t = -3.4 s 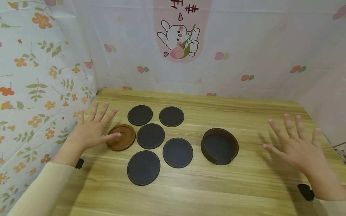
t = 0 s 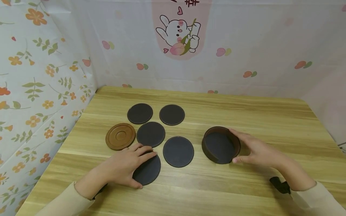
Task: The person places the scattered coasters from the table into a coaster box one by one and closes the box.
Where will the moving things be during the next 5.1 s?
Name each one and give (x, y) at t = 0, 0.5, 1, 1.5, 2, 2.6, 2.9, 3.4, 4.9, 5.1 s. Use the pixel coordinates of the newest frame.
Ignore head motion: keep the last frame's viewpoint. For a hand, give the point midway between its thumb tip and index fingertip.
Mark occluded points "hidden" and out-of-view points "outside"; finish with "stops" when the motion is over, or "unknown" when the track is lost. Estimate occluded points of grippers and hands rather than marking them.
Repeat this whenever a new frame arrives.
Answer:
black round coaster: (145, 168) (145, 168) (150, 163) (164, 152) (179, 147) (199, 144) (207, 142) (218, 143) (220, 146) (220, 146)
left hand: (151, 171) (151, 169) (156, 164) (170, 154) (185, 149) (204, 147) (211, 145) (222, 145) (217, 140) (206, 138)

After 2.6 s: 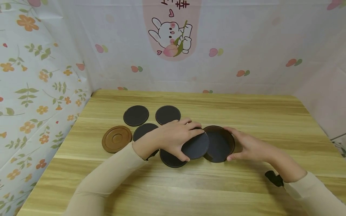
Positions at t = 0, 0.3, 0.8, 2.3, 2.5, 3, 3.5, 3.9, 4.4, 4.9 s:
black round coaster: (194, 143) (202, 141) (213, 142) (215, 145) stops
left hand: (199, 146) (206, 144) (217, 144) (212, 139) (202, 137) (187, 143) (182, 151) (180, 153) stops

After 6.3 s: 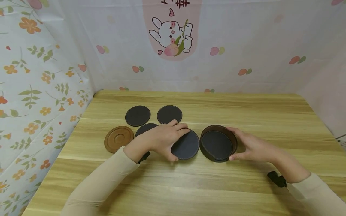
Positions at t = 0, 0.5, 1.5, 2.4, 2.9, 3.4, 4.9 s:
black round coaster: (185, 144) (192, 142) (217, 143) (222, 143) (217, 144) stops
left hand: (186, 145) (193, 143) (217, 143) (224, 143) (223, 142) (210, 139) (154, 132)

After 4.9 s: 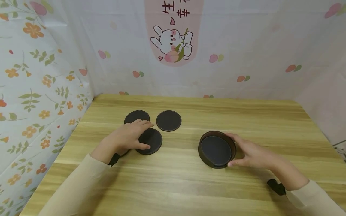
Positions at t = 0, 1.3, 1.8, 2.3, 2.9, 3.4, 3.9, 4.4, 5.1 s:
black round coaster: (149, 141) (149, 142) (149, 143) (149, 143) (156, 144) (166, 144) (175, 143) (188, 142) (200, 140)
left hand: (153, 136) (150, 143) (150, 144) (150, 144) (157, 146) (166, 146) (176, 145) (188, 144) (201, 141)

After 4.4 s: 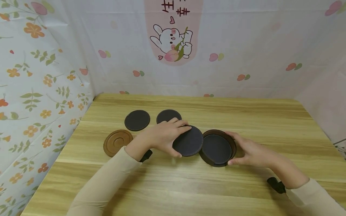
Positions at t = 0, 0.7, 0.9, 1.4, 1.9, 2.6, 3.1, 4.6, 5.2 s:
black round coaster: (188, 140) (200, 138) (204, 140) (213, 144) (218, 145) (220, 146) (217, 148) stops
left hand: (188, 142) (201, 140) (205, 141) (213, 145) (218, 146) (221, 147) (208, 139) (172, 120) (172, 120)

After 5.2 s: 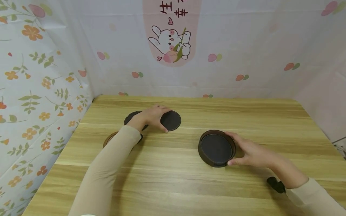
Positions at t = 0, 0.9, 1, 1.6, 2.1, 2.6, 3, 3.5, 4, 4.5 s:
black round coaster: (169, 121) (168, 122) (167, 122) (167, 125) (172, 128) (179, 130) (185, 132) (195, 133) (205, 137) (214, 142)
left hand: (172, 120) (170, 122) (169, 123) (169, 125) (174, 128) (180, 131) (187, 133) (197, 134) (206, 138) (215, 143)

